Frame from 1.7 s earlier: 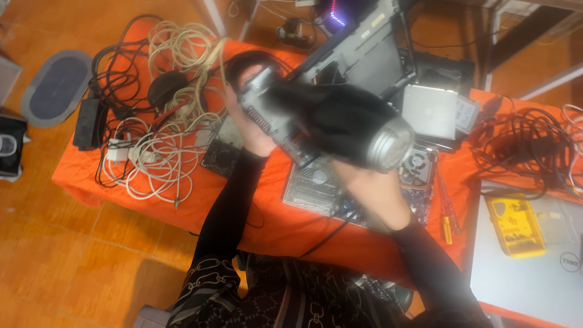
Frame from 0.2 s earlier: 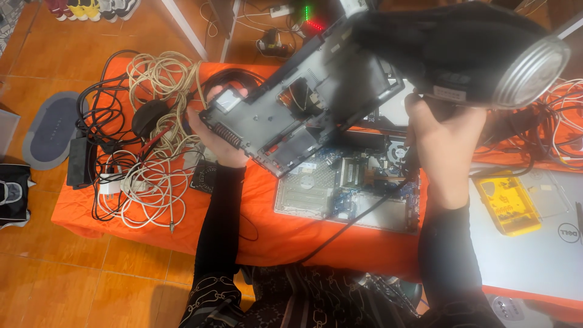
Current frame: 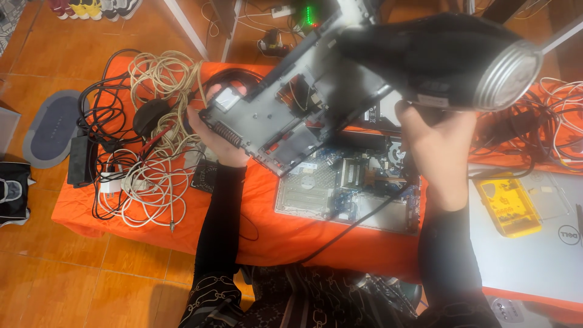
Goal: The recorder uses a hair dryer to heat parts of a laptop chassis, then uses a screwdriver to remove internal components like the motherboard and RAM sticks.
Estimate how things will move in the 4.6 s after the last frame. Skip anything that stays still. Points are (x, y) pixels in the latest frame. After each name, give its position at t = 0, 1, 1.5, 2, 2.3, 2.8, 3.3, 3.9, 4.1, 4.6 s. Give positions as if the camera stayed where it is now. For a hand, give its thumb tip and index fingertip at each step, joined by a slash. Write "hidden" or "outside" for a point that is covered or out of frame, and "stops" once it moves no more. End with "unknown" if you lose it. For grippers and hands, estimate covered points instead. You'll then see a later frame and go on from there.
black hair dryer: (442, 64) (461, 70) (342, 83) (331, 102) (320, 108) (448, 169) (432, 174) (392, 154) (387, 151) (364, 138)
dark gray laptop bottom cover: (301, 91) (316, 70) (511, 83) (525, 124) (514, 133) hidden hidden hidden hidden (557, 127)
left hand: (187, 109)/(218, 88) (232, 105)/(188, 97) (321, 61)/(357, 50) (447, 35)/(444, 42) (441, 70)/(432, 67) (208, 191)/(204, 178) (201, 262)/(200, 262) (212, 245)/(209, 247) (210, 259)/(208, 261) (209, 291)/(207, 293)
right hand: (402, 105)/(419, 82) (437, 102)/(461, 75) (388, 157)/(413, 110) (386, 173)/(394, 145) (369, 184)/(380, 162) (434, 166)/(438, 162) (435, 163)/(431, 178) (372, 177)/(374, 177) (359, 169)/(361, 170) (340, 184)/(345, 181)

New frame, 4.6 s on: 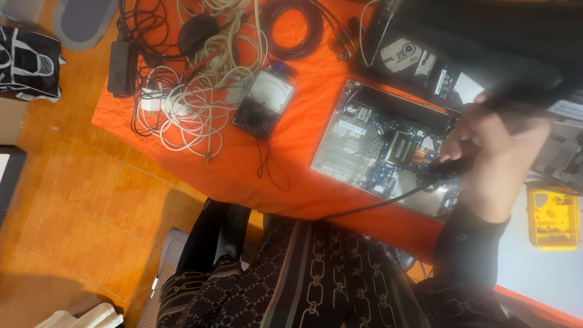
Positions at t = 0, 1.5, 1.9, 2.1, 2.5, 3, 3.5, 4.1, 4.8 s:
black hair dryer: (510, 64) outside stops
silver laptop with exposed motherboard: (394, 150) (394, 150) (432, 132) (432, 132) (428, 137) (425, 145) (429, 146) (428, 149) (423, 149)
left hand: (243, 194)/(239, 196) (419, 154)/(434, 144) (450, 41)/(450, 31) (437, 44)/(437, 40) (443, 43)/(439, 41) (444, 48)/(441, 49) (452, 50)/(451, 46) (449, 57)/(443, 44) (455, 53)/(447, 43)
right hand: (475, 111)/(482, 109) (403, 55)/(399, 35) (575, 91)/(571, 79) (565, 98)/(563, 86) (564, 100)/(566, 85) (565, 100)/(563, 88) (553, 101)/(553, 90) (542, 109)/(545, 95) (548, 110)/(549, 94)

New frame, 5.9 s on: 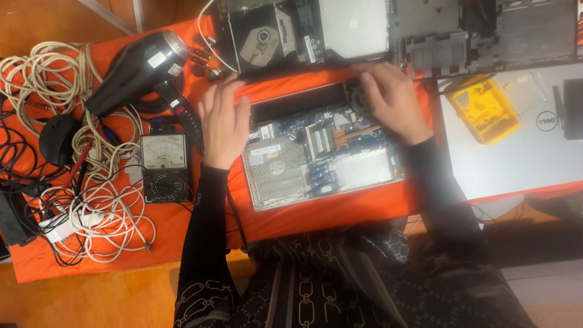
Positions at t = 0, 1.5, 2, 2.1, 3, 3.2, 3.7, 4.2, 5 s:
yellow-handled screwdriver: hidden hidden (421, 127) (423, 125) (500, 105) (467, 52) (376, 75) (374, 75) (371, 77)
left hand: (246, 99)/(242, 85) (248, 132)/(243, 110) (269, 152)/(265, 115) (271, 149)/(266, 112) (272, 134)/(265, 111) (266, 116)/(261, 102) (230, 86)/(249, 84) (221, 85)/(244, 84) (241, 113)/(232, 96)
right hand: (368, 73)/(359, 64) (337, 121)/(338, 115) (444, 109)/(445, 101) (437, 130)/(444, 124) (503, 106)/(505, 100) (513, 25)/(488, 30) (398, 38)/(383, 52) (394, 39)/(379, 47) (391, 40)/(378, 52)

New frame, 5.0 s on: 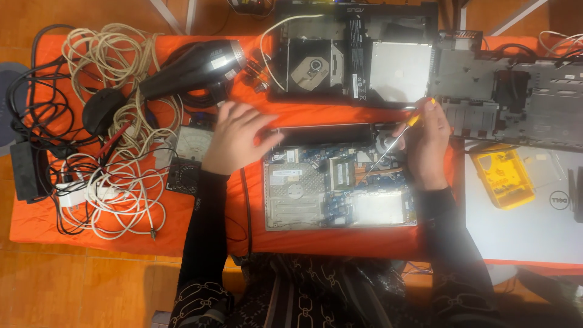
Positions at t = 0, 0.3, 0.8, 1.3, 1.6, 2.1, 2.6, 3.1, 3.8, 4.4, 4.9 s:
silver laptop with exposed motherboard: (340, 176) (340, 176) (340, 176) (336, 175) (338, 174) (338, 172) (334, 171) (329, 169) (329, 171) (331, 172) (332, 176)
yellow-handled screwdriver: (405, 129) (408, 129) (400, 128) (402, 127) (405, 126) (408, 127) (421, 122) (458, 111) (418, 114) (444, 109) (441, 191)
left hand: (279, 134)/(274, 117) (265, 129)/(269, 126) (260, 133)/(263, 131) (283, 169)/(285, 147) (289, 165)/(285, 150) (290, 163)/(283, 150) (292, 165)/(287, 144) (310, 175)/(312, 130) (311, 173)/(313, 142) stops
right hand: (431, 102)/(415, 108) (432, 104)/(418, 113) (426, 107)/(411, 115) (428, 106)/(412, 114) (432, 103)/(415, 112) (435, 103)/(415, 108) (451, 102)/(429, 103) (498, 106)/(475, 94) (449, 106)/(431, 103) (467, 109)/(471, 104) (443, 199)/(451, 203)

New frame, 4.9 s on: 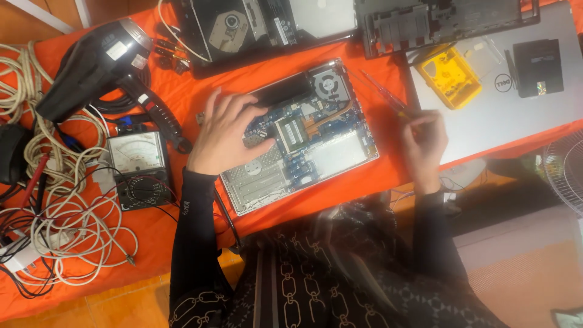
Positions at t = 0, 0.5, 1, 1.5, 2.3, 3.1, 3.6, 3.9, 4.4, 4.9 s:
purple toothbrush: (383, 91) (383, 91) (375, 91) (365, 92) (337, 84) (332, 137) (332, 140) (334, 128) (330, 133) (328, 132)
left hand: (270, 142)/(262, 113) (317, 182)/(286, 130) (321, 188)/(279, 145) (317, 186)/(270, 132) (292, 163)/(270, 109) (285, 157)/(268, 113) (289, 159)/(272, 117) (290, 161)/(273, 118) (288, 162)/(272, 123) (287, 158)/(271, 120)
right hand: (406, 121)/(414, 121) (377, 119)/(382, 117) (393, 103)/(396, 98) (379, 100)/(374, 91) (336, 89)/(335, 79) (332, 144)/(327, 132) (329, 148)/(324, 137) (328, 139)/(324, 126) (326, 141)/(322, 130) (323, 141)/(318, 130)

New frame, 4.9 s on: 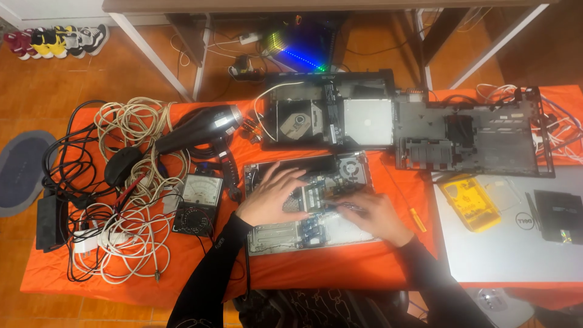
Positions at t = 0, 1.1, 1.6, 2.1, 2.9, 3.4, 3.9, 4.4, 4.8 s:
purple toothbrush: (346, 206) (355, 195) (353, 193) (363, 193) (355, 191) (353, 193) (352, 200) (353, 201) (351, 215)
right hand: (340, 212)/(338, 202) (351, 199)/(349, 192) (350, 196)/(348, 190) (361, 198)/(359, 192) (355, 195)/(353, 188) (350, 197)/(347, 188) (346, 206)/(342, 193) (351, 208)/(349, 195) (345, 218)/(343, 209)

